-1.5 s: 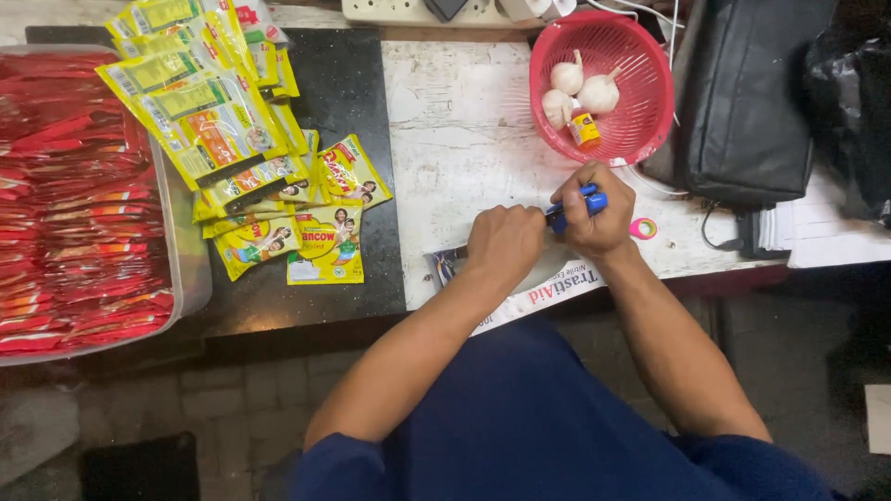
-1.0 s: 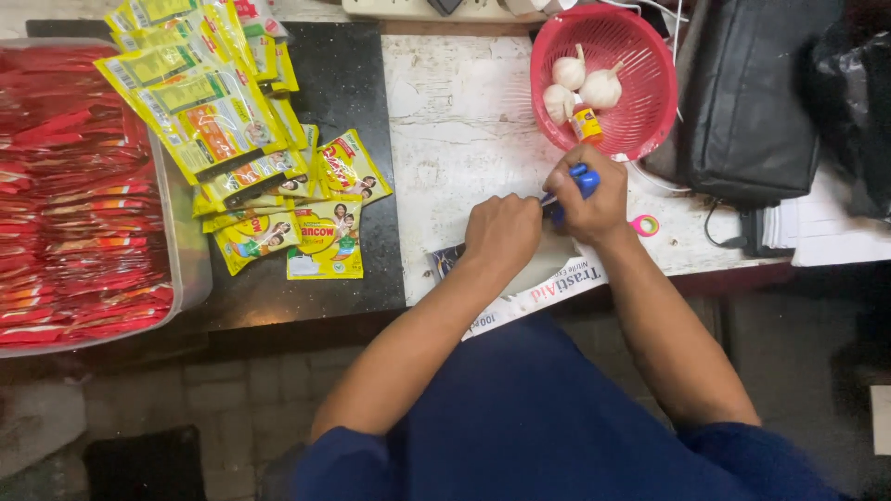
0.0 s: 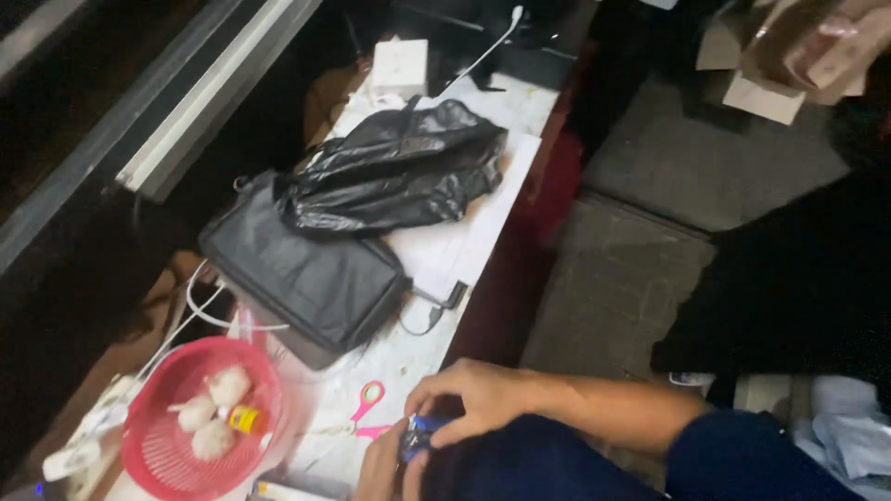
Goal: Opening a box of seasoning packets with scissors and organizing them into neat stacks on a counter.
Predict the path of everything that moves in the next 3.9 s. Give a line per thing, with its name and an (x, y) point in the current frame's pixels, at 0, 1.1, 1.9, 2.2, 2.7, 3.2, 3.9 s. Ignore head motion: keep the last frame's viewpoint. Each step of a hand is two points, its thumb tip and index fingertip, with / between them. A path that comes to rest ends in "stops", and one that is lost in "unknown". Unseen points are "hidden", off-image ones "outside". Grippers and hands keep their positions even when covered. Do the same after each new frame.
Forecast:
blue stapler: (418, 437) (733, 185) (702, 54) (694, 24) outside (670, 3) (658, 24)
left hand: (420, 451)/(409, 423) (718, 203)/(704, 185) (680, 72)/(686, 64) (677, 21)/(689, 45) outside/(678, 3) (683, 2)/(664, 18) (646, 82)/(634, 72)
right hand: (435, 444)/(409, 414) (750, 196)/(758, 181) (729, 27)/(726, 25) (697, 18)/(695, 6) outside outside outside

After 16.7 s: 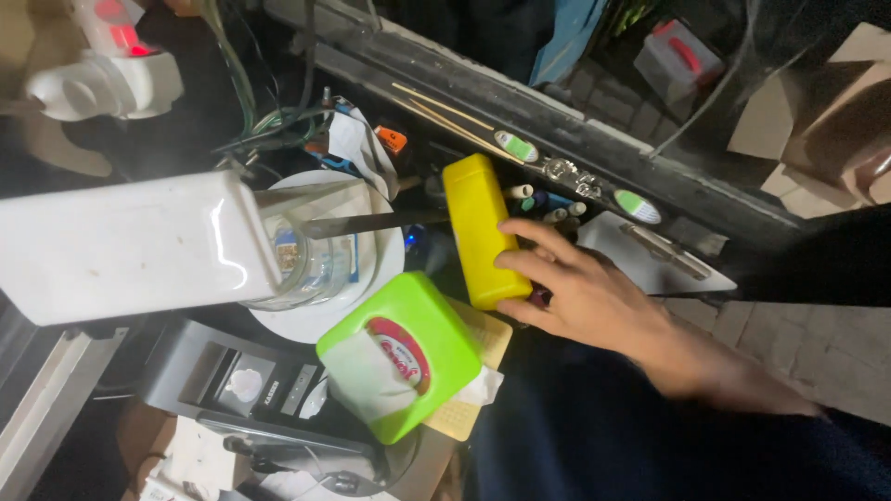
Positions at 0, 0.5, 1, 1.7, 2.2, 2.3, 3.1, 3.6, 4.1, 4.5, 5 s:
yellow plastic container: (484, 230) (445, 236) hidden hidden hidden hidden hidden hidden hidden hidden hidden
right hand: (507, 305)/(501, 263) (507, 278)/(512, 244) (527, 471)/(517, 461) outside outside outside outside outside outside outside outside

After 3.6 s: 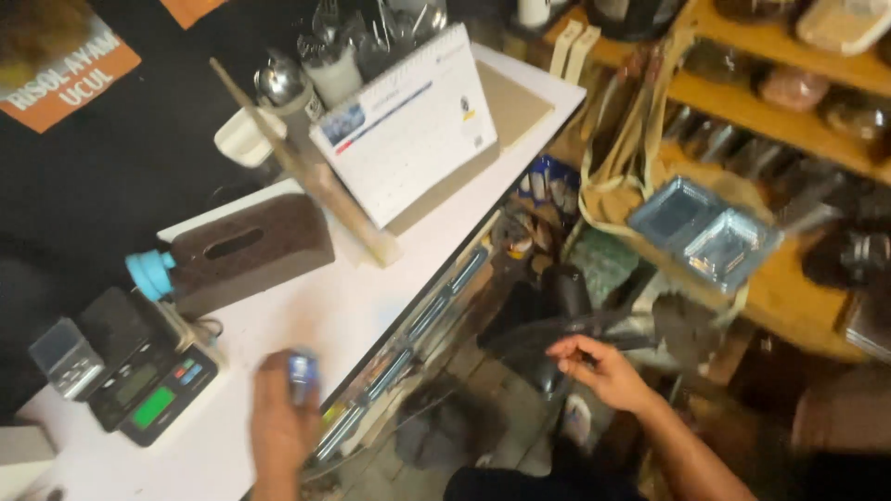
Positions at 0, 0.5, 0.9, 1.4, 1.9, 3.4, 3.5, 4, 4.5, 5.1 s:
blue stapler: (301, 376) (297, 322) (297, 322) (297, 322) (297, 322) hidden hidden hidden hidden hidden
left hand: (313, 391)/(293, 359) (373, 278)/(357, 264) (358, 277)/(351, 275) (357, 266)/(346, 272) (355, 275)/(343, 264) unknown
right hand: (562, 372)/(552, 361) (615, 200)/(603, 192) (505, 86)/(499, 77) (562, 111)/(559, 110) (594, 151)/(595, 141) outside outside outside unknown

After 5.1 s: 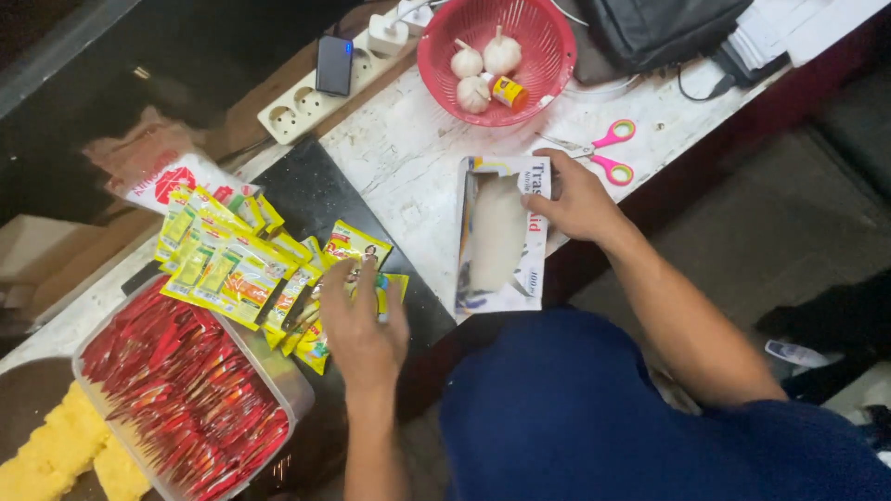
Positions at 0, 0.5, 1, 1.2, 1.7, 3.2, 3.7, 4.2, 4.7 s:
TrastiAid cardboard glove box: (503, 234) (524, 273) (521, 267) (529, 265) (541, 253) (542, 253) (547, 255) (548, 259) (554, 271)
pink-handled scissors: (593, 152) (593, 152) (594, 152) (612, 149) (620, 140) (526, 254) (525, 255) (579, 292) (569, 158)
left hand: (392, 284)/(371, 260) (476, 224)/(464, 187) (469, 227)/(455, 197) (473, 241)/(458, 192) (481, 219)/(473, 220) (486, 227)/(481, 219) (485, 227)/(481, 224) (485, 223)/(478, 220) (503, 227)/(483, 211)
right hand: (526, 203)/(537, 155) (485, 228)/(485, 191) (584, 174)/(570, 148) (639, 166)/(611, 141) (637, 168)/(644, 144) (534, 278)/(522, 274) (535, 274)/(519, 272) (589, 308)/(566, 301) (584, 180)/(573, 160)

